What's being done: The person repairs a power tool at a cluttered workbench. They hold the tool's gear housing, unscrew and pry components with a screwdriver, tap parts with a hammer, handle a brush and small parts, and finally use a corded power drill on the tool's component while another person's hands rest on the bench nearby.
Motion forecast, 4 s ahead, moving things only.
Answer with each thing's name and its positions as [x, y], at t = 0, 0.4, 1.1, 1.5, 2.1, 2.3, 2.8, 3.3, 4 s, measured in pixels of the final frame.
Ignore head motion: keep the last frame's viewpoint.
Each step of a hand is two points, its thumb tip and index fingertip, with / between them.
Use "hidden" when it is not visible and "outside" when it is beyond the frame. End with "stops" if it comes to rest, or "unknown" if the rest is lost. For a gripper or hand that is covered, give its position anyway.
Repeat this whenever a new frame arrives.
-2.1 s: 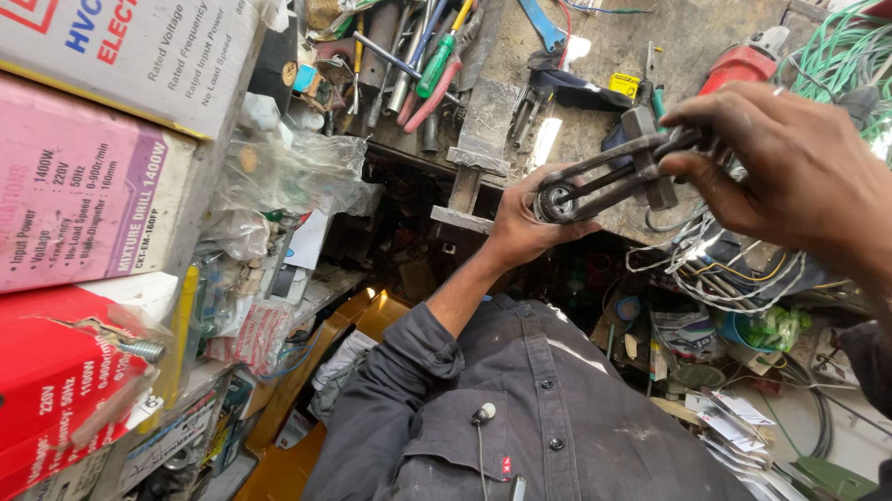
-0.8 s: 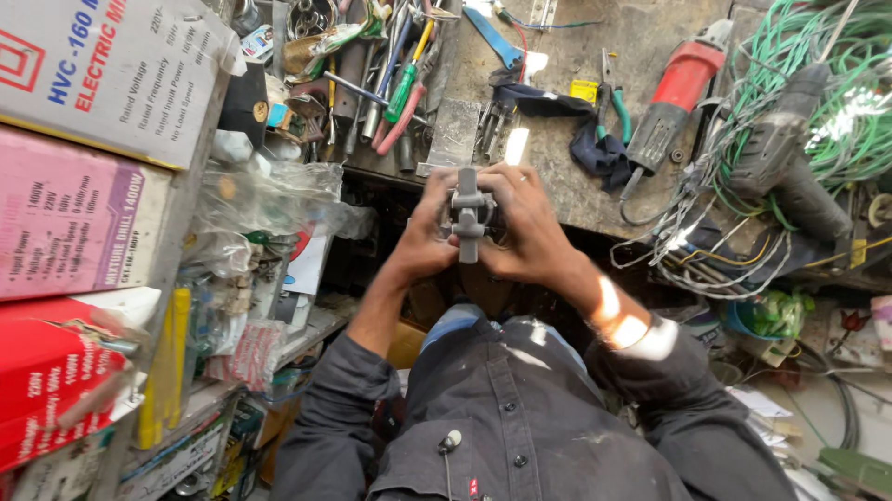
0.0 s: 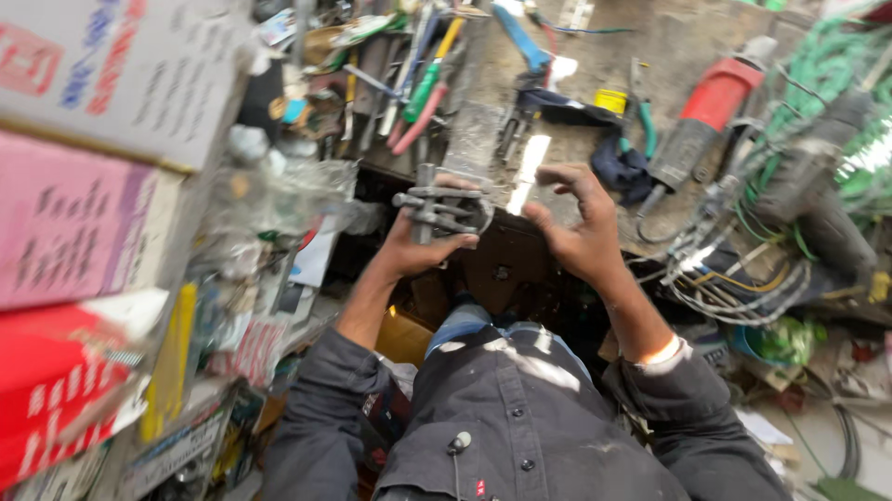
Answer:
metal bearing puller: [440, 210] [439, 252] [396, 246] [394, 254] [415, 232] [421, 231] [430, 229] [447, 218] [458, 220]
yellow-handled screwdriver: hidden hidden hidden hidden hidden hidden [710, 302] [521, 321] [486, 306]
dark grey corded power drill: [808, 174] [808, 174] [816, 239] [833, 284] [677, 285] stops
left hand: [474, 245]/[467, 192] [467, 270]/[461, 229] [428, 274]/[415, 228] [427, 282]/[414, 237] [441, 259]/[436, 222] [450, 262]/[441, 232] [456, 262]/[446, 232] [474, 255]/[467, 214] [480, 255]/[452, 191]
right hand: [529, 209]/[545, 170] [707, 240]/[717, 228] [727, 263]/[762, 237] [690, 282]/[745, 275] [691, 287]/[705, 286] [716, 281]/[715, 283] [703, 318]/[690, 325] [551, 337]/[552, 335] [515, 316]/[515, 309]

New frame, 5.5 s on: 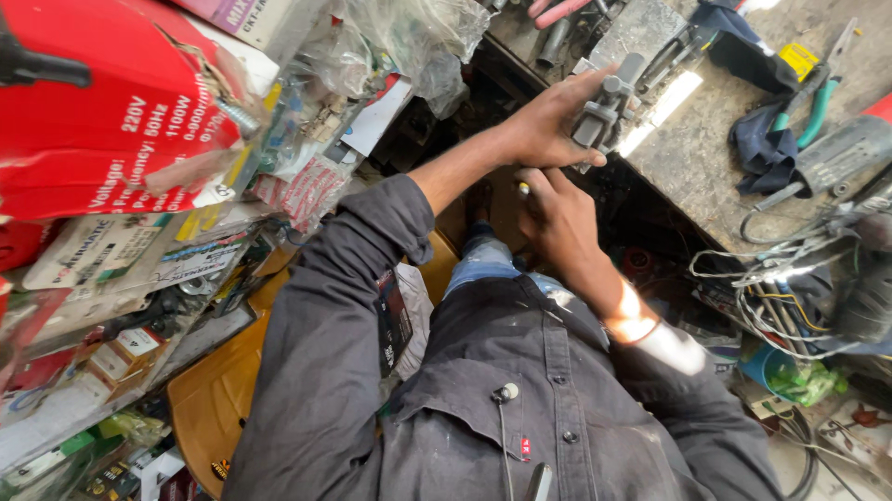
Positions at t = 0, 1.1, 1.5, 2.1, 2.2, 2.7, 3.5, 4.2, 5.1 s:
metal bearing puller: [608, 111] [639, 111] [639, 120] [640, 123] [639, 125] [632, 130] [634, 134] [631, 150] [652, 135]
yellow-handled screwdriver: [527, 193] [501, 168] [576, 229] [506, 174] [509, 174] [504, 176] [546, 207] [595, 241] [535, 200]
left hand: [596, 163]/[621, 62] [605, 156]/[666, 62] [609, 168]/[673, 85] [608, 167]/[675, 83] [607, 167]/[671, 85] [611, 167]/[670, 104] [623, 174]/[667, 112] [617, 182]/[658, 132] [622, 169]/[686, 114]
right hand: [523, 203]/[519, 178] [464, 135]/[443, 135] [569, 245]/[546, 256] [483, 136]/[466, 136] [480, 136]/[462, 137] [457, 129]/[438, 132] [496, 141]/[478, 140] [579, 222]/[552, 241] [529, 184]/[524, 177]

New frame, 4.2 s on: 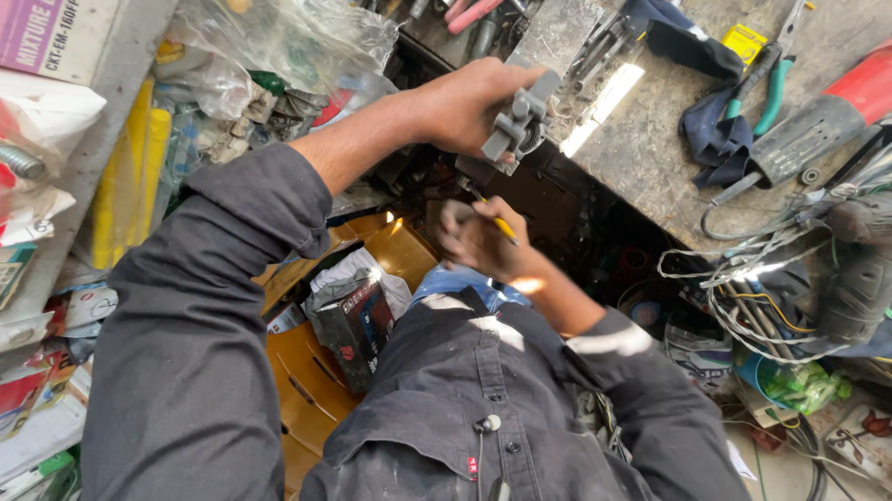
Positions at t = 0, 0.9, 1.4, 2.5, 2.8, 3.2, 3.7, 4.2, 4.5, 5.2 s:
metal bearing puller: [520, 124] [537, 106] [538, 114] [544, 117] [545, 115] [539, 110] [544, 102] [532, 108] [531, 110] [523, 115]
yellow-handled screwdriver: [502, 225] [473, 189] [413, 173] [495, 202] [486, 200] [474, 198] [491, 202] [452, 180] [472, 196] [487, 200]
left hand: [514, 161]/[542, 102] [516, 145]/[565, 80] [510, 156]/[564, 74] [546, 152]/[561, 82] [528, 149]/[559, 73] [546, 139]/[553, 72] [551, 146]/[554, 64] [544, 146]/[545, 73] [545, 144]/[548, 72] [547, 144]/[551, 84]
right hand: [483, 206]/[459, 228] [464, 173]/[461, 166] [407, 136]/[406, 154] [494, 206]/[501, 183] [422, 159]/[428, 139] [452, 190]/[461, 168] [509, 223]/[513, 203] [470, 205]/[479, 205] [494, 219]/[499, 221] [503, 231]/[516, 226]

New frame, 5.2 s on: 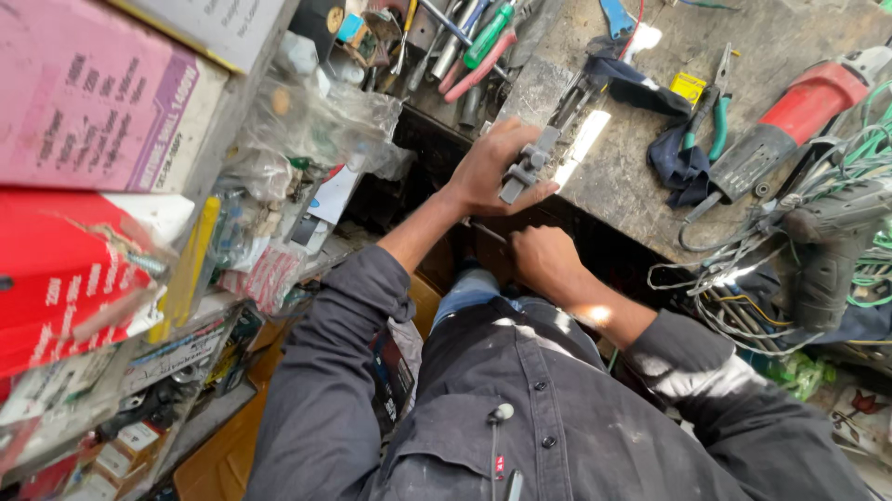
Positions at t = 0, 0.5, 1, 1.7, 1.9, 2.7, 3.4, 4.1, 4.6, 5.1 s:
yellow-handled screwdriver: [495, 235] [506, 233] [502, 232] [572, 252] [610, 205] [566, 129] [591, 113] [559, 224] [538, 237] [463, 182]
left hand: [551, 188]/[548, 141] [554, 174]/[542, 140] [544, 175]/[536, 146] [546, 177]/[538, 136] [548, 178]/[543, 142] [547, 176]/[537, 146] [536, 182]/[536, 133] [530, 191]/[531, 156] [550, 170]/[538, 155] [552, 166]/[543, 140]
right hand: [513, 261]/[524, 256] [488, 229]/[494, 219] [483, 216]/[481, 196] [553, 260]/[567, 261] [622, 220]/[621, 211] [592, 116]/[597, 107] [591, 120]/[641, 93] [560, 257]/[582, 277] [541, 284]/[548, 226] [321, 165]/[344, 168]

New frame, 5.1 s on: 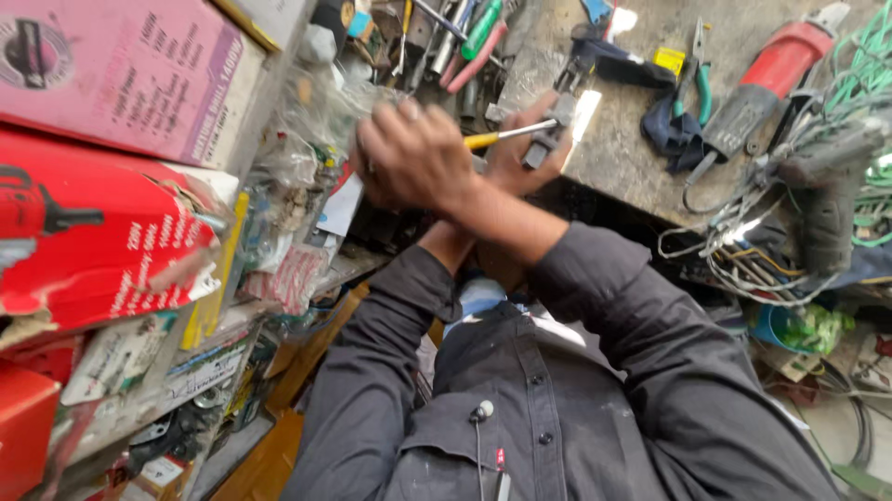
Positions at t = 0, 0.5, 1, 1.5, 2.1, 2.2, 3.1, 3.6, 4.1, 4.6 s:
yellow-handled screwdriver: [495, 136] [531, 105] [544, 39] [601, 157] [527, 190] [501, 177] [516, 61] [589, 92] [575, 162] [497, 157]
left hand: [569, 125]/[557, 101] [569, 150]/[565, 106] [557, 127]/[555, 98] [568, 128]/[557, 117] [559, 123]/[545, 113] [562, 125]/[549, 119] [560, 117]/[552, 115] [563, 121]/[553, 117] [565, 135]/[557, 126] [555, 134]/[548, 111]
right hand: [358, 134]/[381, 135] [462, 137]/[444, 111] [537, 58]/outside [602, 173]/[637, 198] [463, 251]/[434, 226] [396, 241]/[388, 224] [533, 78]/[483, 37] [574, 101]/[635, 75] [585, 187]/[586, 214] [354, 222]/[386, 181]

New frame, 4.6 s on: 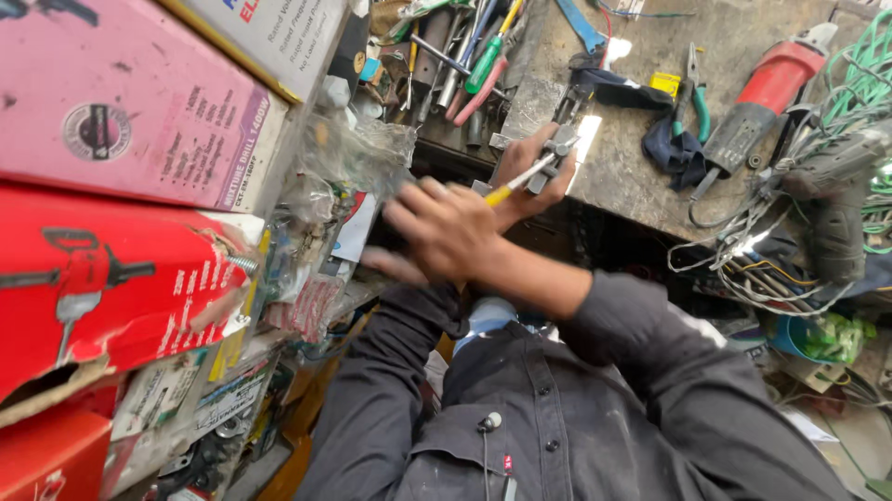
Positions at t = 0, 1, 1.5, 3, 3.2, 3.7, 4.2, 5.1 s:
metal bearing puller: [551, 159] [548, 157] [563, 139] [537, 182] [547, 161] [550, 155] [536, 159] hidden
yellow-handled screwdriver: [507, 188] [611, 198] [494, 153] hidden [543, 83] [615, 116] [619, 174] [427, 164]
left hand: [562, 161]/[553, 140] [573, 151]/[567, 143] [576, 163]/[568, 143] [564, 162]/[555, 156] [568, 158]/[563, 141] [591, 167]/[562, 138] [540, 230]/[538, 224] [516, 180]/[518, 164]
right hand: [374, 255]/[403, 214] [610, 242]/[623, 153] [371, 141]/[371, 136] [395, 88]/[398, 83] [515, 25]/[511, 20] [642, 86]/[643, 97] [654, 195]/[643, 165] [419, 179]/[435, 160]

